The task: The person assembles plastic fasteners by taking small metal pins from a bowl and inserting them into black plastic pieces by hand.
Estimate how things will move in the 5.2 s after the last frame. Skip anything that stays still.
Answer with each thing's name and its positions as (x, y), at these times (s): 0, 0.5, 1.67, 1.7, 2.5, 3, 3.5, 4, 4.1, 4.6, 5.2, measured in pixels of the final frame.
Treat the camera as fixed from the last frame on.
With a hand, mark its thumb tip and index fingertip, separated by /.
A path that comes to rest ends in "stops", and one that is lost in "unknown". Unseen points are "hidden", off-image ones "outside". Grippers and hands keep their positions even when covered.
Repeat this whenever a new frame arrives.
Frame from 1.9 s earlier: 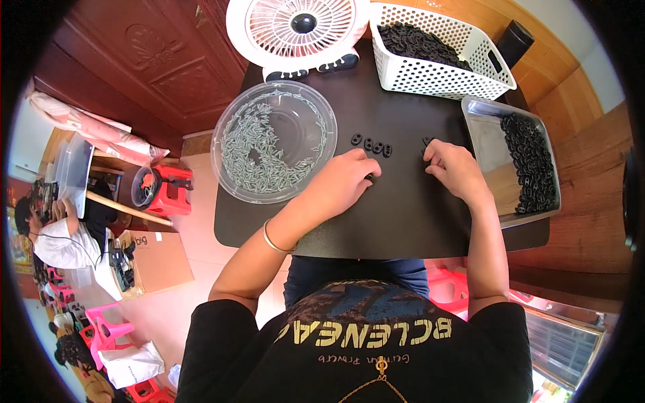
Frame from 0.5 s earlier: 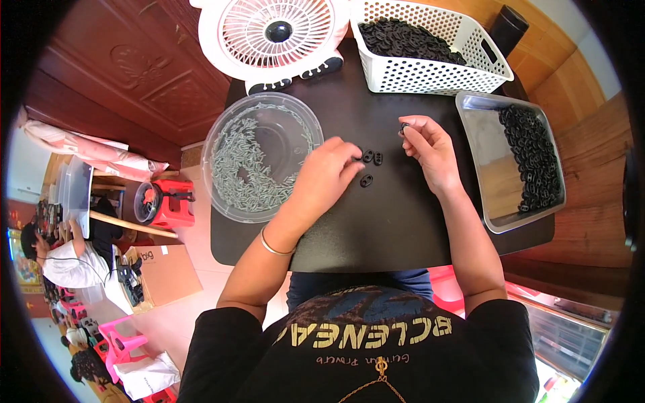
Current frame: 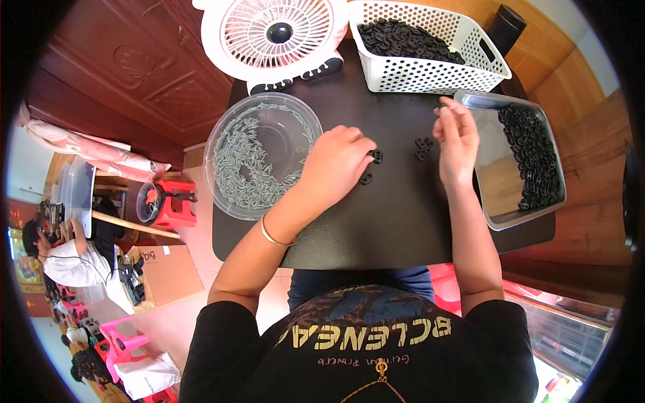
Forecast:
small black plastic insert: (438, 111) (458, 103) hidden hidden (419, 110) (428, 111) (427, 114) (426, 116) (426, 116) (426, 118) (391, 137)
left hand: (370, 157)/(375, 144) (417, 144)/(429, 141) (501, 94)/(506, 86) (504, 97)/(508, 90) (400, 48)/(405, 39) (415, 32)/(418, 25) (314, 129)/(314, 123) (300, 144)/(304, 135) (298, 152)/(302, 145) (297, 155)/(297, 151) (377, 132)/(378, 124)
right hand: (445, 109)/(442, 100) (461, 104)/(461, 95) (418, 115)/(419, 106) (419, 114)/(420, 106) (424, 114)/(420, 105) (431, 113)/(428, 105) (434, 112)/(429, 105) (433, 112)/(428, 106) (432, 112)/(427, 106) (432, 113)/(427, 106) (397, 138)/(394, 128)

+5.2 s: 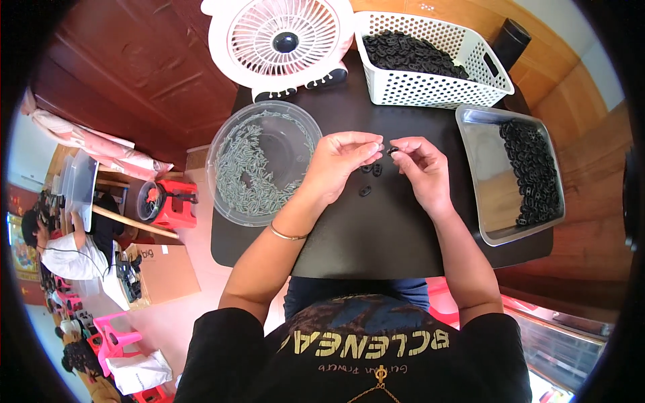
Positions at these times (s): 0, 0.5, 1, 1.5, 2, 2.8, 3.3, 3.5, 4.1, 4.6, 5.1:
small black plastic insert: (392, 150) (389, 152) (389, 151) (391, 150) (422, 137) hidden hidden hidden hidden (386, 134) (412, 127)
small metal pin: (382, 147) (384, 153) (383, 151) hidden hidden hidden hidden hidden hidden (380, 136) (406, 125)
black oval plastic ring: (365, 190) (365, 190) (365, 190) hidden hidden hidden (355, 183) (359, 184) (392, 178) (371, 153) hidden
left hand: (379, 145)/(380, 138) (381, 152)/(379, 136) (380, 147)/(379, 132) (389, 152)/(387, 151) (397, 155)/(390, 150) (364, 195)/(370, 170) (354, 187)/(362, 177) (357, 189)/(366, 181) (387, 176)/(394, 168) (369, 155)/(373, 142) (375, 186)/(378, 173)
right hand: (398, 152)/(396, 141) (394, 154)/(394, 145) (396, 153)/(394, 146) (400, 154)/(397, 145) (429, 135)/(426, 129) unknown

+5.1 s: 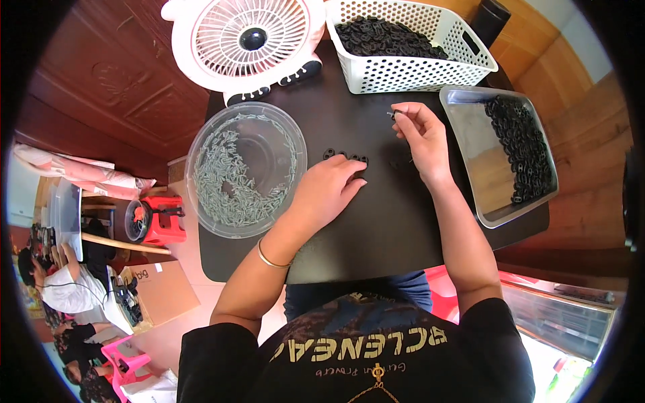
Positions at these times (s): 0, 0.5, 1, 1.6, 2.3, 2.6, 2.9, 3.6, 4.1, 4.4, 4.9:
small black plastic insert: (395, 115) (397, 111) (386, 129) (371, 149) (369, 150) (370, 150) (368, 151) (368, 152) hidden hidden hidden
small metal pin: (389, 114) (391, 110) (380, 129) hidden hidden hidden hidden hidden hidden hidden hidden
left hand: (363, 181)/(365, 167) (360, 166)/(366, 152) (375, 162)/(375, 152) (357, 153)/(361, 138) (357, 154)/(360, 138) (360, 157)/(363, 136) (361, 158)/(363, 138) (361, 160)/(363, 142) (356, 155)/(359, 138) (360, 163)/(358, 146) (353, 165)/(350, 153)
right hand: (402, 114)/(397, 107) (402, 111)/(399, 104) (392, 127)/(387, 122) (378, 147)/(375, 142) (377, 150)/(374, 142) (377, 151)/(376, 142) (376, 152)/(374, 145) (375, 154)/(378, 150) (368, 170)/(361, 143) (367, 177)/(364, 161) (360, 180)/(358, 162)

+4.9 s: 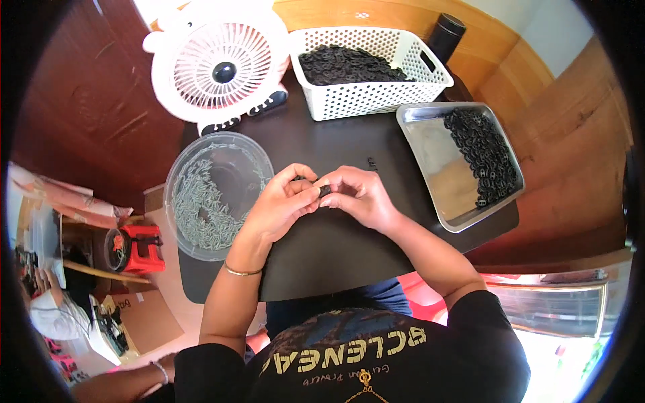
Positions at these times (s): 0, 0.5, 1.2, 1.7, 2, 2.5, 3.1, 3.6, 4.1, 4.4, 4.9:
left hand: (319, 185)/(315, 174) (325, 186)/(324, 174) (323, 188)/(327, 173) (344, 149)/(344, 131) (350, 65)/(351, 60) (351, 53)/(351, 46) (320, 197)/(322, 185) (319, 199)/(326, 187) (313, 198)/(322, 184) (322, 192)/(327, 180) (321, 191)/(325, 178)
right hand: (327, 199)/(323, 182) (332, 198)/(326, 174) (461, 86)/(464, 81) (489, 91)/(487, 80) (387, 161)/(382, 150) (377, 165)/(371, 155) (466, 90)/(468, 83) (483, 76)/(482, 68) (463, 79)/(464, 73) (498, 70)/(499, 62) (369, 173)/(362, 161)

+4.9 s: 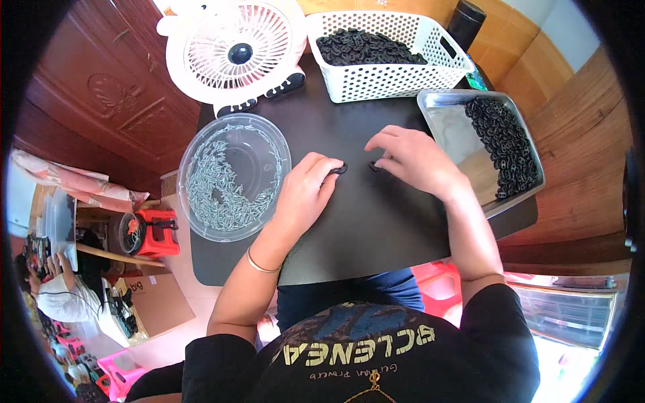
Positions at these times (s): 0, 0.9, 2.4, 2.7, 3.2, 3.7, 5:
black oval plastic ring: hidden hidden (324, 157) (323, 163) (322, 172) (321, 180) (321, 180)
small black plastic insert: (374, 166) (368, 141) (365, 137) (387, 117) hidden hidden (364, 133)
left hand: (336, 176)/(341, 162) (345, 187)/(341, 164) (327, 162)/(328, 148) (327, 175)/(330, 166) (452, 137)/(459, 127) (421, 103)/(417, 95) (340, 162)/(342, 155)
right hand: (387, 158)/(379, 145) (375, 143)/(376, 136) (370, 138)/(364, 132) (389, 120)/(383, 110) (367, 132)/(371, 115) (378, 119)/(380, 113) (371, 132)/(365, 125)

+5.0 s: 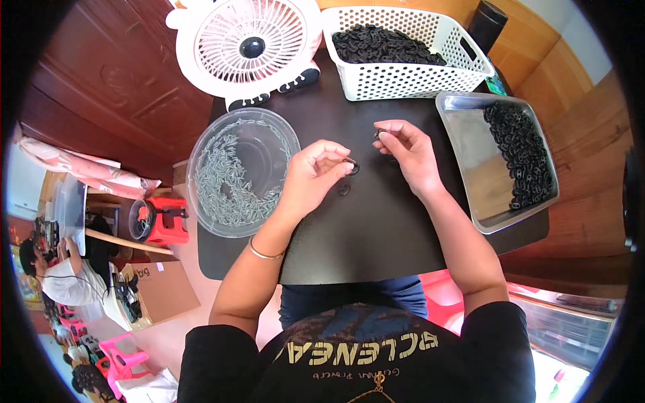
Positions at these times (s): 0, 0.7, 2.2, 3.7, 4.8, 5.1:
black oval plastic ring: hidden hidden (497, 127) (335, 153) (344, 168) (344, 168)
left hand: (352, 162)/(354, 155) (386, 160)/(389, 150) (498, 129)/(500, 123) (335, 146)/(339, 141) (339, 159)/(343, 149) (327, 155)/(327, 149)
right hand: (386, 133)/(380, 125) (421, 112)/(417, 105) (390, 118)/(391, 110) (395, 129)/(389, 124) (388, 134)/(381, 130) (386, 135)/(380, 131)

